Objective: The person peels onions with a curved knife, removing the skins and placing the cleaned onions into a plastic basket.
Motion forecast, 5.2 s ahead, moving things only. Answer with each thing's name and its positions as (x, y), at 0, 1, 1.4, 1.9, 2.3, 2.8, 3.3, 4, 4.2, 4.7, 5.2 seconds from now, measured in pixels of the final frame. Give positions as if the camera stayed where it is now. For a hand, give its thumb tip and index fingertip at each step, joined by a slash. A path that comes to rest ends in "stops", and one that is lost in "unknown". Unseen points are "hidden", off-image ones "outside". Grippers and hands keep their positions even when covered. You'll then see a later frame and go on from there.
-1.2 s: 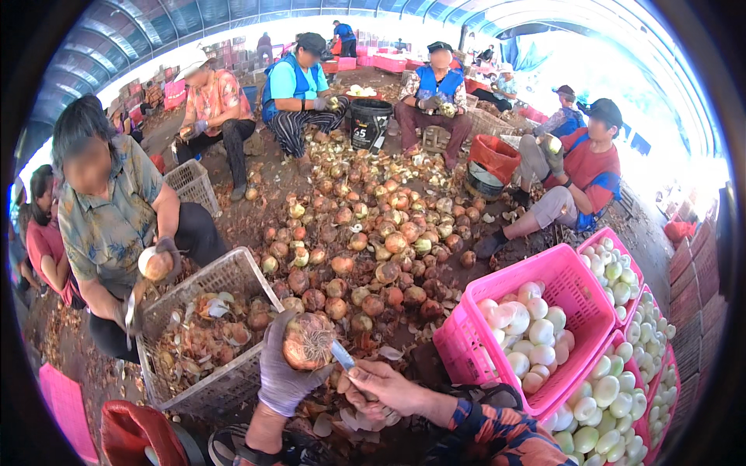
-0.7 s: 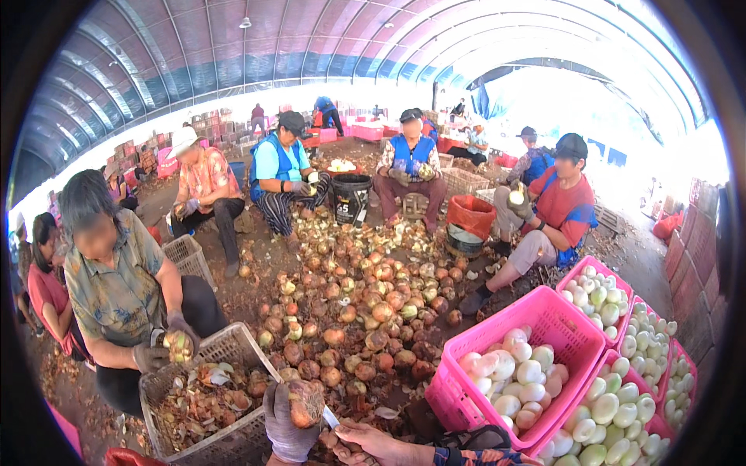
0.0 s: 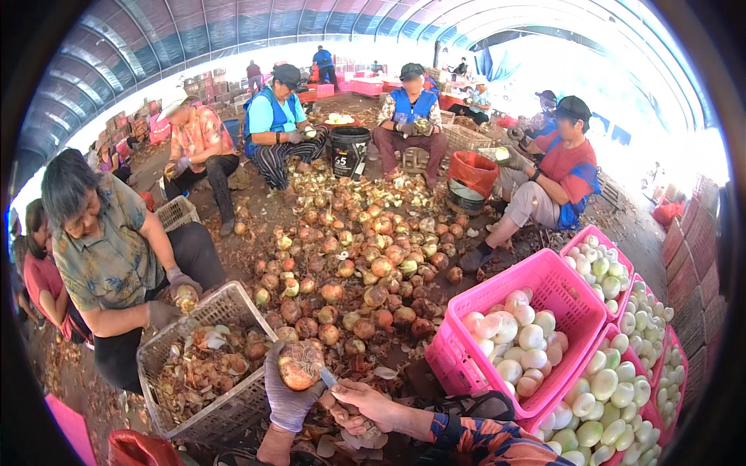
large yellow onion: (301, 365) (324, 396) (329, 421) (339, 392) (311, 403) (333, 382) (302, 380) (308, 384) (302, 382) (302, 384) (326, 396)
curved knife: (331, 382) (337, 386) (341, 419) (363, 356) (409, 317) (371, 353) (350, 380) (330, 388) (338, 394) (341, 393) (336, 384)
left hand: (330, 398)/(289, 357) (339, 434)/(326, 393) (328, 462)/(341, 418) (350, 419)/(332, 383) (308, 433)/(304, 370) (338, 418)/(308, 365) (334, 413)/(288, 362) (344, 407)/(296, 373) (332, 407)/(292, 371) (312, 403)/(303, 374) (330, 416)/(322, 384)
right hand: (336, 402)/(332, 418) (350, 407)/(335, 383) (346, 436)/(333, 420) (357, 391)/(358, 394) (390, 348)/(393, 343) (357, 378)/(358, 375) (350, 408)/(345, 369) (351, 408)/(343, 383) (362, 414)/(352, 389) (365, 407)/(359, 391) (361, 400)/(357, 388)

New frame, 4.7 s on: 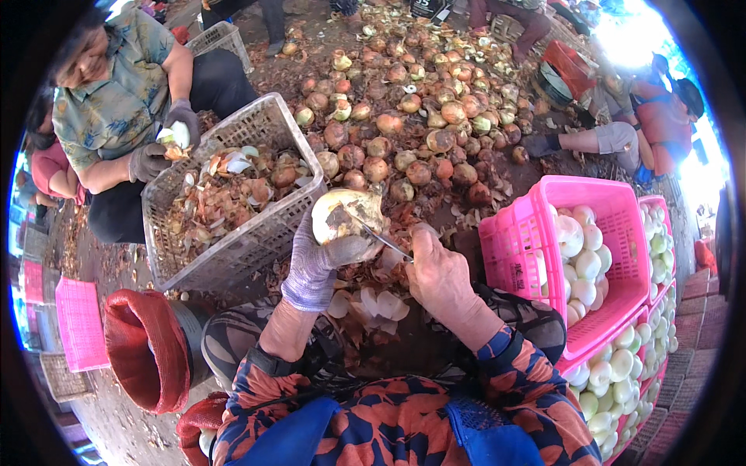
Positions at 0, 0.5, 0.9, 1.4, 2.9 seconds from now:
large yellow onion: (347, 223) (375, 245) (341, 232) (364, 258) (370, 235)
curved knife: (392, 245) (387, 230) (417, 217) (374, 272) (427, 201)
left hand: (357, 252)/(349, 208) (376, 276)/(370, 227) (343, 296)/(355, 194) (373, 326)/(380, 221) (379, 271)/(361, 218)
right hand: (415, 270)/(416, 248) (411, 259)/(413, 242) (433, 242)/(407, 217) (404, 290)/(393, 232) (436, 228)/(427, 203)

